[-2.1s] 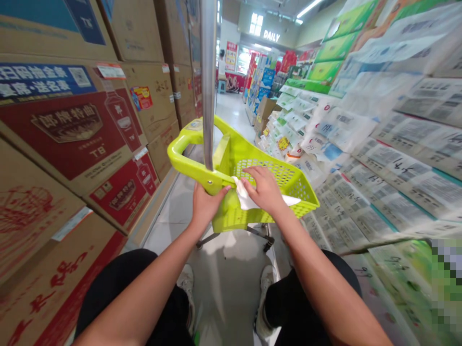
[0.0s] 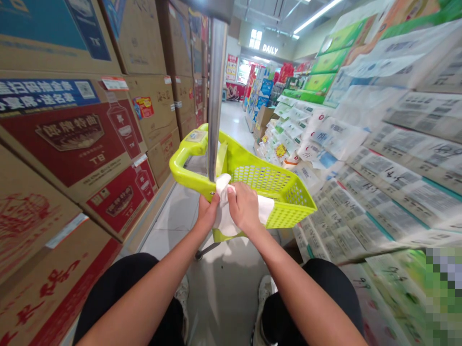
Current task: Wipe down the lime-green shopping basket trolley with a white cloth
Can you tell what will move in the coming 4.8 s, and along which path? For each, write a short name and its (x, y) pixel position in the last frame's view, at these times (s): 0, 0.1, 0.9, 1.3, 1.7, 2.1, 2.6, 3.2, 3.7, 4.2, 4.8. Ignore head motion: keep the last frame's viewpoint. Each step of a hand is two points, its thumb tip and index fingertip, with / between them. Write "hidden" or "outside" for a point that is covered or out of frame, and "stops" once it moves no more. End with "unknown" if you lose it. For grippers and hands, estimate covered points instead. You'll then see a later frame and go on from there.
lime-green shopping trolley: (242, 181) (241, 181) (238, 179) (231, 185) (236, 183) (243, 179) (228, 176) (221, 186) (212, 189) (214, 182) (222, 183)
white cloth: (237, 208) (238, 209) (237, 207) (285, 207) (289, 211) (248, 208) (253, 203) (277, 194) (295, 200) (285, 197) (288, 198)
left hand: (220, 191)/(219, 188) (218, 191)/(217, 188) (225, 195)/(219, 194) (215, 197)/(211, 195) (217, 192)/(213, 189) (225, 195)/(220, 192) (247, 212)/(240, 201) (232, 218)/(226, 218) (257, 253)/(267, 251) (209, 198)/(203, 193) (208, 186)/(206, 187)
right hand: (229, 189)/(229, 191) (229, 192)/(230, 194) (235, 187)/(232, 196) (283, 196)/(281, 201) (283, 198)/(281, 202) (240, 192)/(234, 187) (261, 187)/(251, 186) (297, 188)/(291, 195) (287, 186)/(278, 198) (266, 183)/(272, 195) (278, 197)/(269, 191)

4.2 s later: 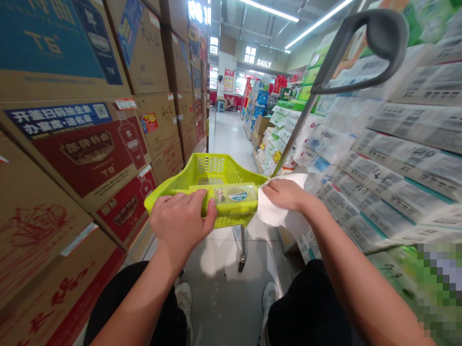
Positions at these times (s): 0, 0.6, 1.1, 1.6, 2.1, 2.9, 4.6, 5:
lime-green shopping trolley: (215, 188) (223, 188) (230, 188) (227, 189) (226, 189) (223, 190) (231, 190) (240, 187)
white cloth: (280, 200) (283, 200) (283, 200) (276, 201) (276, 204) (330, 209) (286, 199) (294, 196)
left hand: (212, 202)/(207, 198) (210, 192)/(208, 192) (216, 189)/(213, 189) (201, 187)/(200, 186) (198, 188)/(198, 187) (196, 188)/(198, 187) (210, 195)/(212, 187) (198, 195)/(205, 178)
right hand: (263, 187)/(269, 198) (273, 199)/(266, 195) (267, 184)/(269, 191) (265, 189)/(266, 198) (255, 217)/(267, 191) (357, 189)/(326, 184) (278, 197)/(271, 195) (299, 181)/(296, 197)

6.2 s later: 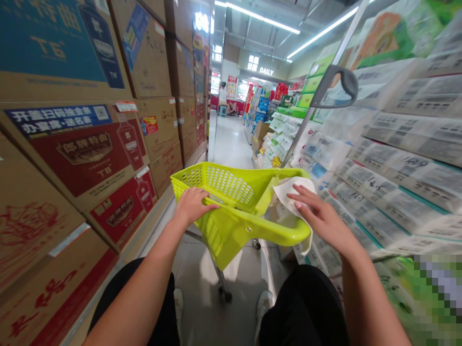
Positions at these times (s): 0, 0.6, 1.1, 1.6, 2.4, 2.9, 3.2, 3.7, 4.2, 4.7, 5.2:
lime-green shopping trolley: (237, 204) (238, 205) (230, 202) (228, 200) (244, 192) (247, 190) (245, 193) (246, 191) (250, 191) (253, 192) hidden
white cloth: (295, 198) (304, 213) (302, 207) (288, 201) (268, 207) (244, 214) (280, 199) (276, 199) (247, 217) (240, 223) (263, 209)
left hand: (218, 205)/(210, 198) (229, 207)/(217, 201) (235, 209)/(222, 206) (206, 211)/(196, 210) (219, 218)/(217, 217) (219, 217)/(212, 220) (212, 225)/(203, 226) (199, 233)/(200, 227) (205, 236)/(205, 233) (214, 238)/(208, 233) unknown
right hand: (296, 205)/(286, 196) (300, 236)/(300, 206) (285, 208)/(279, 196) (281, 194)/(283, 194) (252, 205)/(256, 205) (229, 214)/(231, 214) (259, 198)/(259, 200) (260, 198)/(259, 202) (235, 215)/(238, 217) (216, 233)/(220, 228) (259, 209)/(257, 206)

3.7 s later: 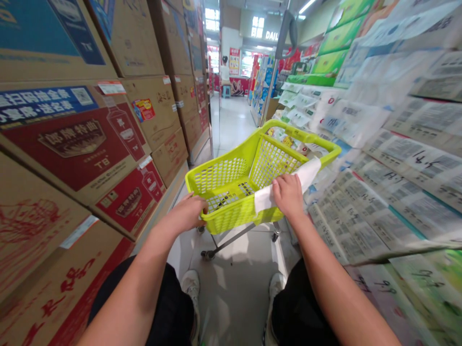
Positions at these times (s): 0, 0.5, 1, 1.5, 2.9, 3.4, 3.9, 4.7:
white cloth: (289, 185) (256, 206) (248, 213) (274, 195) (253, 210) (259, 210) (264, 208) (281, 195)
left hand: (205, 223)/(206, 216) (211, 226)/(211, 222) (220, 228)/(214, 223) unknown
right hand: (270, 184)/(269, 188) (242, 204)/(246, 205) (221, 224)/(226, 218) (269, 196)/(267, 192) (278, 187)/(281, 182) (285, 175)/(281, 171) (248, 199)/(258, 204) (260, 196)/(264, 191)

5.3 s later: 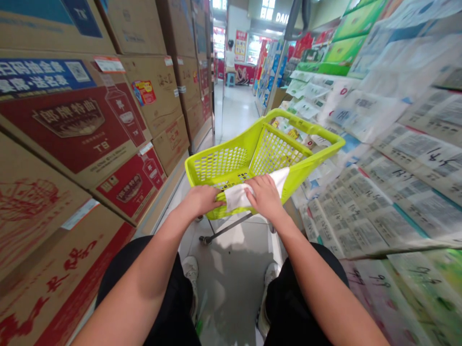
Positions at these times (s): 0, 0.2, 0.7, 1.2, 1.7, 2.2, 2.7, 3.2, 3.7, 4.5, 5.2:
lime-green shopping trolley: (257, 163) (252, 164) (258, 172) (263, 168) (266, 165) (266, 167) (264, 165) (263, 164) (261, 163) (263, 162) (261, 167)
white cloth: (256, 190) (284, 176) (283, 192) (251, 192) (275, 190) (302, 178) (273, 188) (249, 194) (272, 184) (255, 193) (292, 184)
left hand: (223, 202)/(216, 200) (214, 200)/(207, 197) (203, 199)/(198, 198) (213, 195)/(207, 196) (228, 200)/(222, 197) (228, 201)/(223, 199) (224, 204)/(220, 203) (223, 203)/(225, 201) (225, 203)/(221, 201) (227, 205)/(224, 203) (221, 205)/(218, 204)
right hand: (249, 189)/(247, 183) (271, 178)/(267, 173) (261, 185)/(263, 185) (242, 187)/(243, 186) (253, 192)/(256, 184) (285, 176)/(284, 175) (262, 185)/(263, 183) (226, 208)/(229, 190) (252, 188)/(253, 181) (243, 201)/(242, 189) (277, 179)/(276, 179)

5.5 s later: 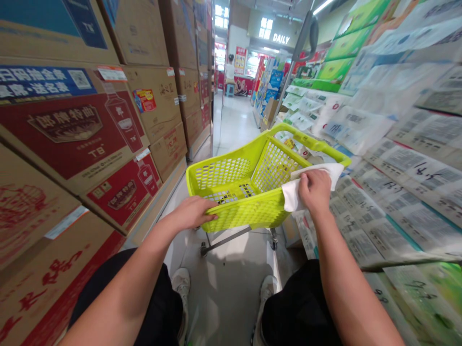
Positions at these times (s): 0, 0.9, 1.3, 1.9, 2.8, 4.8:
lime-green shopping trolley: (257, 177) (260, 173) (257, 176) (258, 173) (265, 171) (232, 171)
white cloth: (310, 185) (253, 205) (287, 190) (255, 200) (257, 210) (259, 211)
left hand: (216, 216)/(211, 215) (220, 217)/(219, 213) (208, 217)/(209, 209) (211, 216)/(211, 208) (230, 213)/(232, 214) (223, 191)/(221, 176)
right hand: (299, 176)/(297, 179) (237, 208)/(241, 200) (272, 189)/(277, 183) (245, 200)/(250, 194) (232, 224)/(242, 217) (238, 214)/(242, 217)

